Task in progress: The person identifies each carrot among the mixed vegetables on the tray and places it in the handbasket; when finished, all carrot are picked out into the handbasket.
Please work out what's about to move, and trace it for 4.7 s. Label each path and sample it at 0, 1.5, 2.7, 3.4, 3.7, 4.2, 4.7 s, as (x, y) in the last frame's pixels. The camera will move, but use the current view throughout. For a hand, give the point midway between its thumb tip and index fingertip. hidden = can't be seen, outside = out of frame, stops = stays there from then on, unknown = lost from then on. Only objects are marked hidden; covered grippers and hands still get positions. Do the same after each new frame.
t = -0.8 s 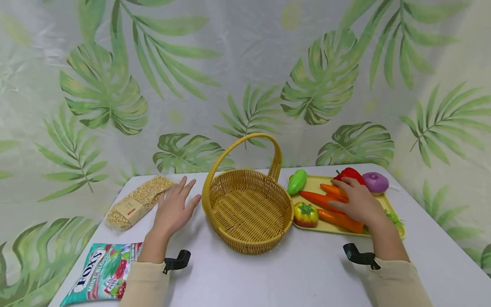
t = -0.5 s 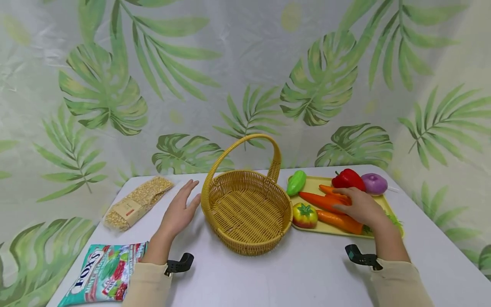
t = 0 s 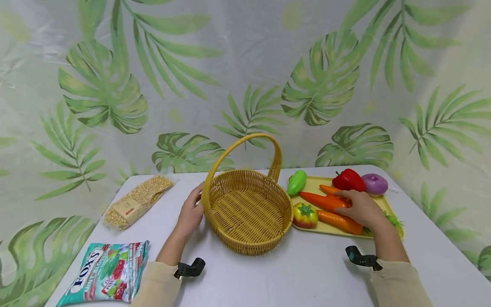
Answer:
dark orange carrot: (325, 202) (306, 183) (249, 200) (237, 211) (233, 216) (232, 221) (233, 221)
right hand: (334, 202) (323, 181) (263, 196) (248, 211) (246, 219) (246, 223) (248, 212)

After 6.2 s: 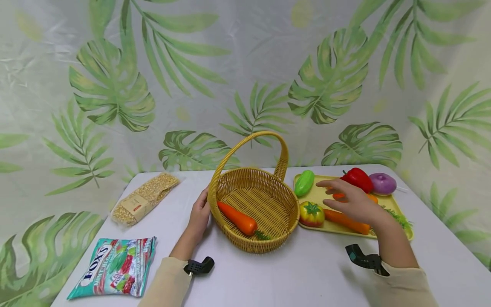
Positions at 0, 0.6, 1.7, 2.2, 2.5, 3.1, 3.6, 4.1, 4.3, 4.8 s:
light orange carrot: (348, 222) (348, 222) (347, 220) (339, 208) (336, 198) (327, 196) (311, 200) (300, 202) (295, 202) (286, 201)
right hand: (322, 193) (335, 210) (344, 220) (343, 211) (340, 202) (331, 201) (320, 208) (309, 209) (304, 208) (296, 206)

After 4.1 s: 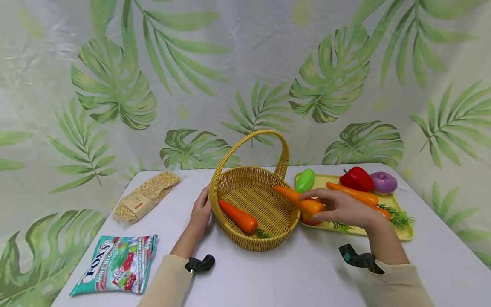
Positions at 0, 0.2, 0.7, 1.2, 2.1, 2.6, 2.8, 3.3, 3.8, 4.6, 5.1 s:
light orange carrot: (301, 200) (296, 200) (287, 200) (271, 201) (253, 207) (249, 209) (247, 209) (246, 205) stops
right hand: (309, 207) (305, 206) (296, 205) (281, 205) (264, 210) (257, 213) (257, 214) (259, 203) (270, 197) (307, 187) (323, 188)

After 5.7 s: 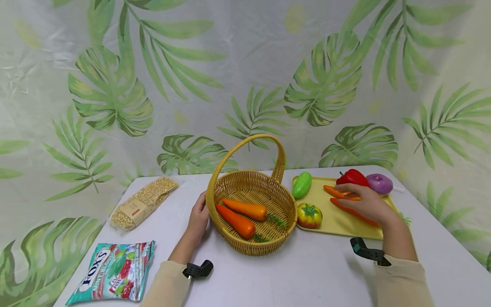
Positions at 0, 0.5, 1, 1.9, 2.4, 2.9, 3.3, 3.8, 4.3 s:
dark orange carrot: (357, 214) (357, 214) (360, 214) (354, 216) (350, 214) (345, 205) (334, 195) (314, 195) (296, 196)
right hand: (336, 195) (347, 196) (356, 201) (354, 215) (348, 213) (347, 205) (338, 197) (321, 197) (305, 201)

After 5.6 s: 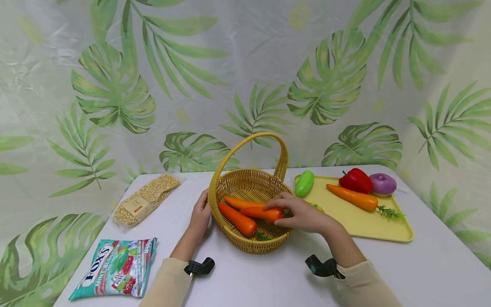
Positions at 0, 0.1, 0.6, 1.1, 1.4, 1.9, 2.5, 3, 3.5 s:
dark orange carrot: (263, 213) (261, 214) (255, 215) (249, 215) (247, 215) stops
right hand: (272, 215) (270, 216) (265, 217) (257, 217) (255, 218) (258, 211) (271, 198) (291, 185) (315, 182)

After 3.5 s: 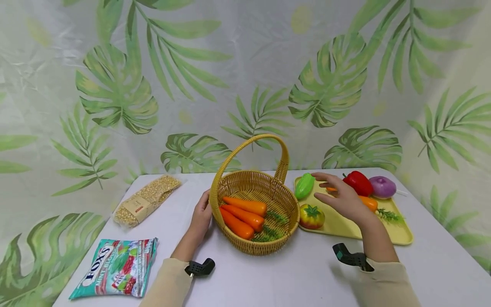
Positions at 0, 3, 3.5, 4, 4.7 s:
light orange carrot: (364, 201) (340, 199) (337, 187) (326, 186) (303, 193)
right hand: (316, 184) (343, 202) (343, 188) (337, 185) (314, 191)

